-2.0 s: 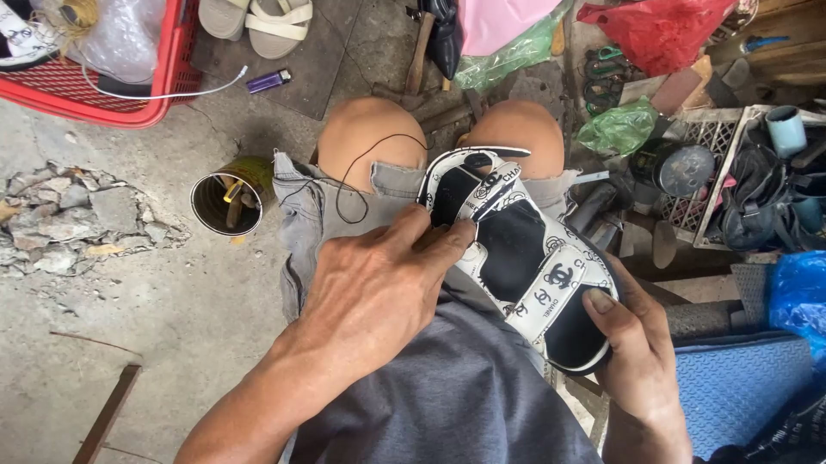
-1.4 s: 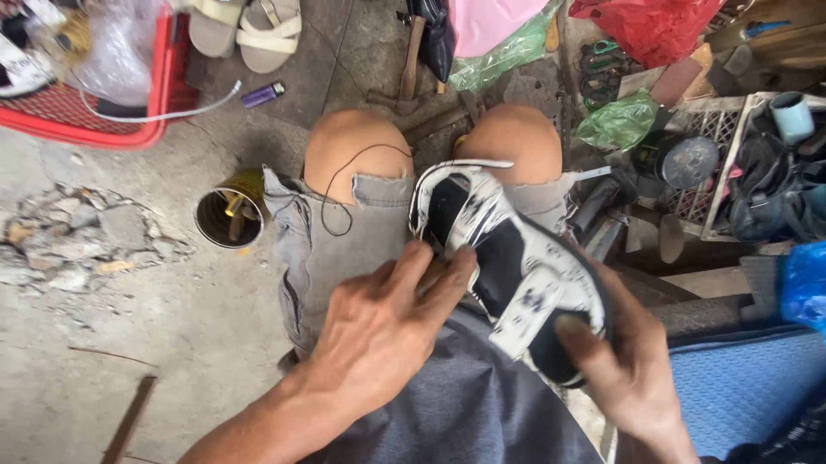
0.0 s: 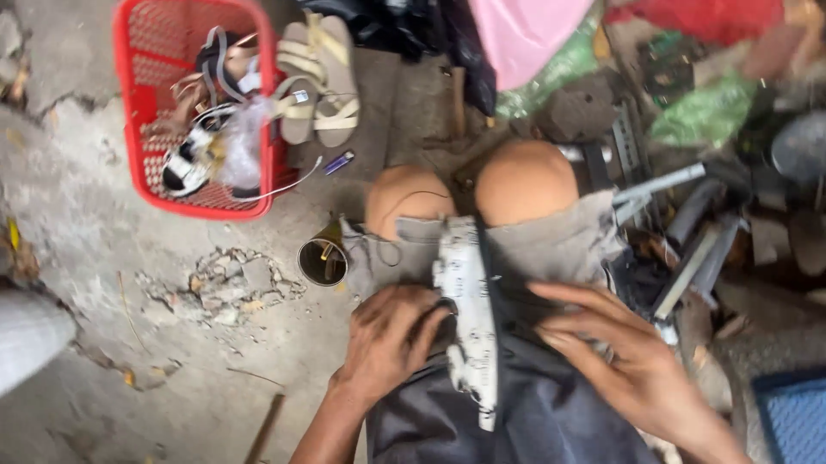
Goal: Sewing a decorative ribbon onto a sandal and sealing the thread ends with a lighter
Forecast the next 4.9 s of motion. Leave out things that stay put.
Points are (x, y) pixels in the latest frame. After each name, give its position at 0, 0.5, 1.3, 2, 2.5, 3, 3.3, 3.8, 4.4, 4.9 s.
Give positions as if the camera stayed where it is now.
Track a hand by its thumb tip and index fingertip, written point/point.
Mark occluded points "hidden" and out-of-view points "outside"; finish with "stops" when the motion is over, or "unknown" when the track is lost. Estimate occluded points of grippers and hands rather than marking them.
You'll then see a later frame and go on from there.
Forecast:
white and black logo-print sandal: (470, 316) (468, 321) (485, 312) (486, 307) (479, 319) (479, 319) (458, 317) (429, 350) (429, 350) (435, 358)
wooden-handled stitching awl: hidden (399, 316) (443, 308) (377, 333) (340, 347) (384, 335) (401, 361) (380, 351) (358, 327) (338, 368)
black thread: (403, 204) (424, 195) (406, 204) (402, 209) (398, 222) (388, 226) (374, 232) (384, 226) (361, 246) (369, 296)
left hand: (445, 311)/(436, 300) (395, 219)/(391, 217) (457, 308)/(448, 246) (414, 333)/(364, 318) (384, 341)/(339, 331) (426, 336)/(411, 296) (428, 359)/(432, 368) (417, 341)/(419, 349) (427, 308)/(371, 223) (377, 354)/(381, 344)
right hand: (556, 342)/(539, 335) (657, 335)/(638, 327) (526, 301)/(510, 269) (528, 299)/(529, 253) (594, 355)/(575, 333) (602, 371)/(618, 313) (469, 382)/(469, 337) (445, 216)/(439, 189) (435, 296)/(430, 273) (429, 328)/(417, 301)

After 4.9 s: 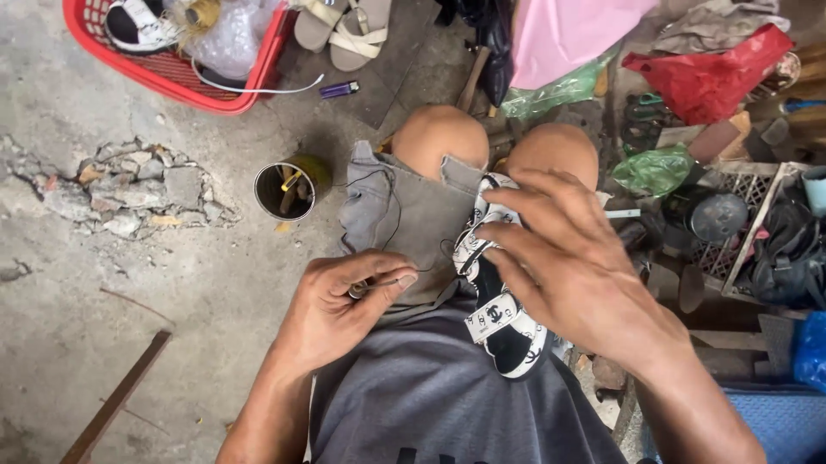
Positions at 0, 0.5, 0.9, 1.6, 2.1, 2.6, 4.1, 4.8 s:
white and black logo-print sandal: (501, 290) (501, 296) (504, 292) (500, 294) (501, 326) (509, 273) (528, 260) (534, 257)
wooden-handled stitching awl: (363, 287) (398, 280) (434, 305) (419, 292) (398, 302) (394, 320) (489, 264) (483, 262)
black thread: (394, 226) (393, 224) (396, 224) (397, 224) (393, 221) (393, 239) (397, 222) (409, 218)
left hand: (410, 281)/(414, 273) (430, 271)/(433, 259) (444, 270)/(441, 264) (439, 264)/(436, 253) (420, 275)/(420, 258) (423, 315)/(426, 329) (511, 248)/(515, 243) (495, 263)/(520, 245)
right hand: (486, 263)/(479, 235) (472, 236)/(458, 232) (458, 226)/(474, 232) (450, 248)/(449, 239) (432, 271)/(438, 258) (551, 277)/(530, 245) (556, 337)/(559, 305) (586, 320)/(561, 313)

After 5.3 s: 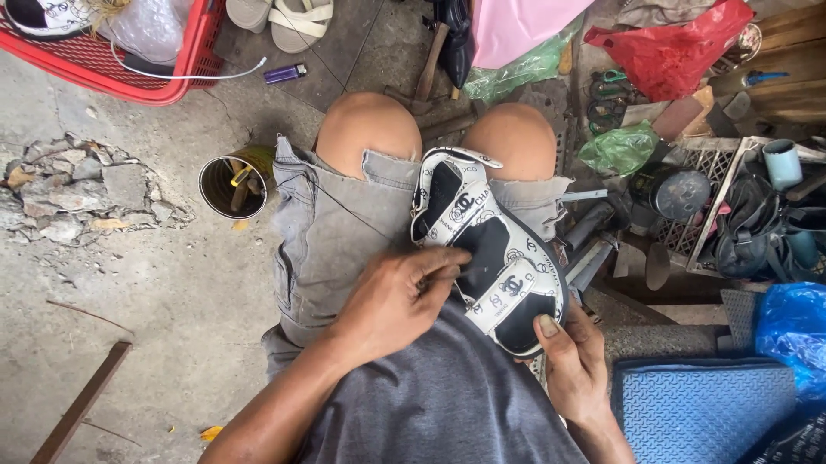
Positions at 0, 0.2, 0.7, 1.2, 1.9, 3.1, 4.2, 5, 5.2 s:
white and black logo-print sandal: (488, 251) (488, 251) (486, 252) (475, 275) (480, 270) (462, 264) (468, 265) (457, 274) (456, 262)
wooden-handled stitching awl: (430, 280) (407, 332) (520, 390) (471, 314) (465, 311) (462, 271) hidden (415, 269) (416, 266)
black thread: (355, 217) (355, 244) (356, 242) (319, 236) (337, 233) (343, 234) (354, 241) (527, 273) (527, 273)
left hand: (451, 276)/(469, 259) (441, 327)/(457, 311) (489, 394)/(515, 394) (470, 258)/(466, 234) (457, 266)/(484, 255) (427, 315)/(451, 275) (434, 306)/(461, 270) (396, 271)/(422, 254) (394, 256)/(414, 249)
right hand: (542, 319)/(529, 279) (542, 318)/(531, 274) (490, 305)/(533, 226) (495, 315)/(512, 256) (614, 270)/(623, 265) (515, 307)/(508, 308) (568, 270)/(557, 270) (440, 367)/(502, 277) (437, 363)/(495, 277)

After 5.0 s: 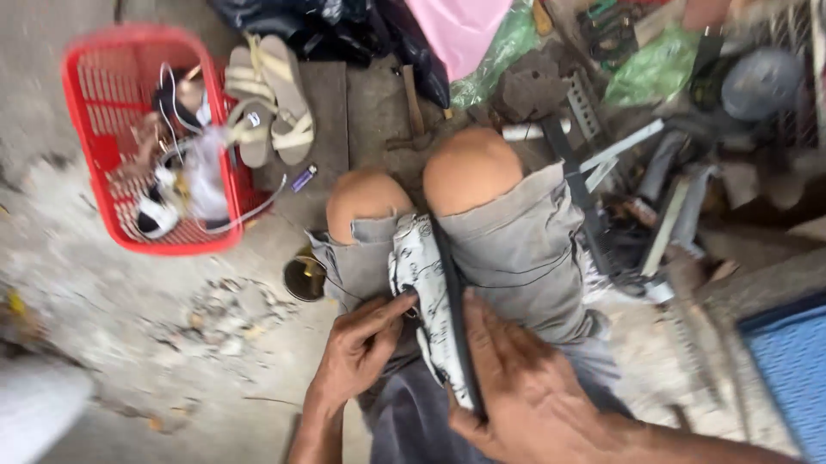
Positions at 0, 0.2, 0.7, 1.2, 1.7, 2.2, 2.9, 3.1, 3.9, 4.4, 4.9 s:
white and black logo-print sandal: (436, 309) (422, 303) (432, 303) (449, 301) (442, 320) (446, 312) (456, 303) (462, 304) (466, 301) (455, 307) (431, 325)
wooden-handled stitching awl: (410, 313) (410, 310) (409, 301) (408, 293) (400, 313) (313, 353) (410, 338) (374, 353) (395, 339) (412, 329) (370, 328)
black thread: (516, 273) (516, 273) (519, 274) (522, 274) (478, 287) (384, 315) (351, 318) (409, 351) (400, 351) (342, 296) (341, 286)
left hand: (396, 320)/(412, 298) (395, 306)/(410, 294) (410, 299)/(411, 296) (413, 297)/(400, 263) (417, 316)/(391, 299) (362, 347)/(309, 345) (408, 341)/(409, 325) (380, 368)/(389, 339) (365, 381)/(386, 372) (407, 317)/(394, 304) (398, 325)/(406, 326)
right hand: (446, 401)/(473, 300) (449, 396)/(467, 302) (462, 420)/(480, 289) (529, 332)/(495, 334) (491, 313)/(467, 255) (496, 301)/(475, 286) (488, 369)/(498, 278) (492, 373)/(505, 281) (499, 370)/(513, 279) (479, 377)/(495, 278) (468, 344)/(458, 302)

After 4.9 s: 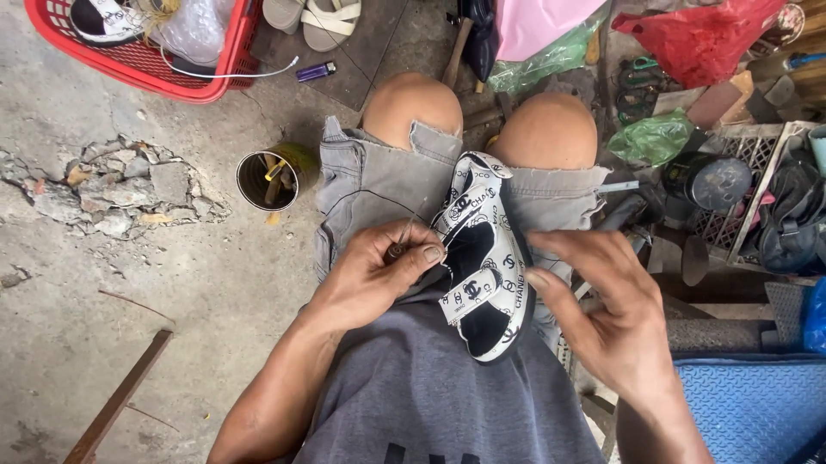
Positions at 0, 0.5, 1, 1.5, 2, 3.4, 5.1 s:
wooden-handled stitching awl: (400, 245) (403, 208) (407, 241) (350, 261) (419, 289) (456, 257) hidden
black thread: (368, 193) (369, 193) (378, 198) (418, 244) (374, 179) (380, 186) hidden
left hand: (436, 251)/(439, 257) (439, 226)/(433, 246) (434, 240)/(437, 190) (392, 252)/(398, 246) (438, 280)/(446, 260) (424, 238)/(437, 213) unknown
right hand: (528, 287)/(536, 244) (446, 238)/(453, 227) (469, 225)/(465, 212) (427, 236)/(426, 251) (469, 196)/(469, 164) (496, 315)/(524, 247) (546, 270)/(543, 261)

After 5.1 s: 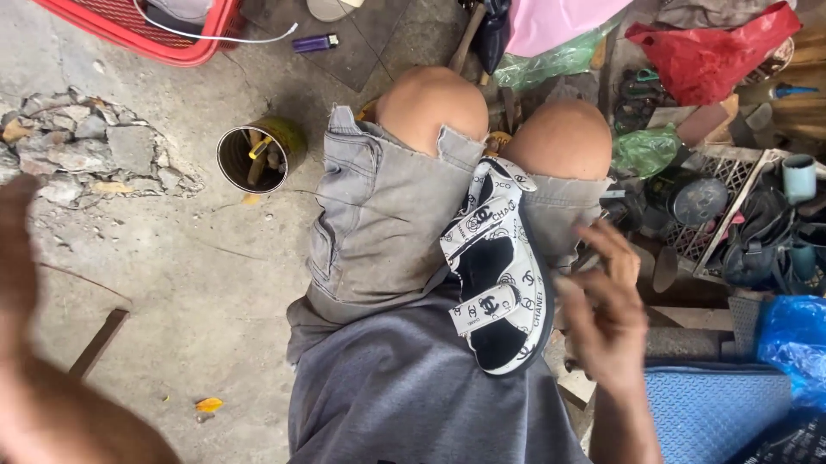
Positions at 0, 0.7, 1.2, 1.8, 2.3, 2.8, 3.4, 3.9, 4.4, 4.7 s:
white and black logo-print sandal: (498, 267) (506, 262) (504, 259) (533, 247) (534, 243) (524, 254) (482, 221) (480, 240) (480, 240) (472, 244)
wooden-handled stitching awl: hidden (477, 327) (505, 336) (523, 282) (540, 243) (515, 235) (487, 225) (537, 207) (528, 212) (524, 214)
black thread: hidden (378, 286) (366, 273) (395, 241) (395, 241) (395, 241) (395, 241) (556, 253) (593, 255) (534, 222)
right hand: (567, 282)/(567, 275) (526, 389)/(542, 279) (526, 379)/(536, 308) (601, 288)/(604, 239) (603, 286)/(605, 242) (538, 322)/(555, 272) (493, 311)/(569, 235) (666, 224)/(672, 246) (637, 292)/(615, 265) (552, 261)/(566, 202)

